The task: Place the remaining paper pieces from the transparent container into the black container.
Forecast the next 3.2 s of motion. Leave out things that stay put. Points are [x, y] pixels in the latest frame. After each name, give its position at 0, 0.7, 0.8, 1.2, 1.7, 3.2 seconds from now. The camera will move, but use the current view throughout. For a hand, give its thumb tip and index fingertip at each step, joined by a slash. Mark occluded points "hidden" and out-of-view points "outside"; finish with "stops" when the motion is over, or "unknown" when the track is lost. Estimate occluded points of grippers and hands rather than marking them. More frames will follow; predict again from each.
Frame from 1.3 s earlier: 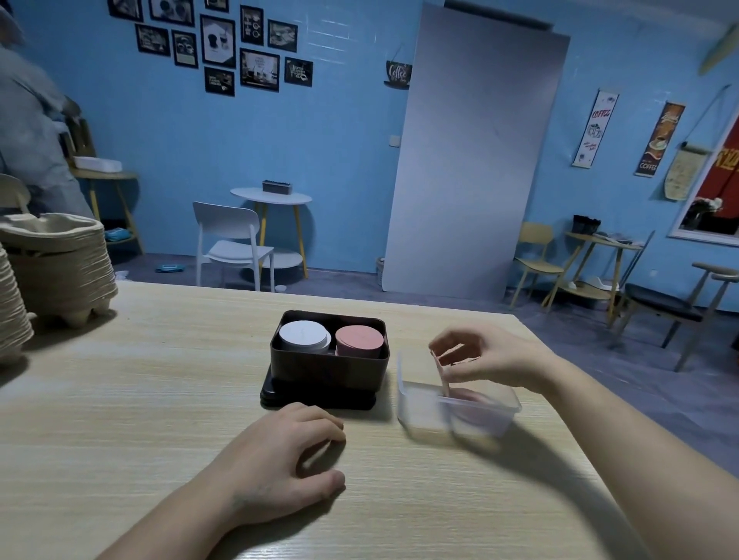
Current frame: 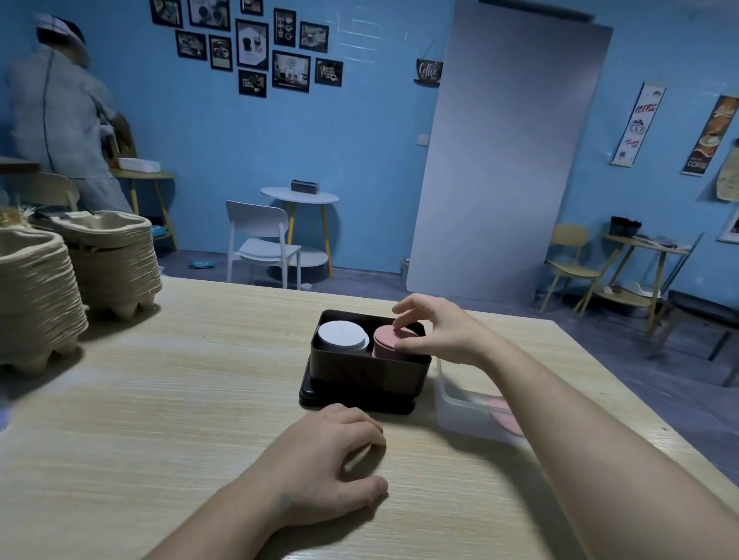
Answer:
pink round paper piece: [507, 416] [513, 408] [510, 408] [506, 405] [474, 359] [393, 335]
right hand: [396, 343]/[395, 317] [510, 402]/[499, 405] [524, 398]/[499, 412] [514, 398]/[489, 403] [478, 362]/[467, 342] [388, 343]/[394, 330]

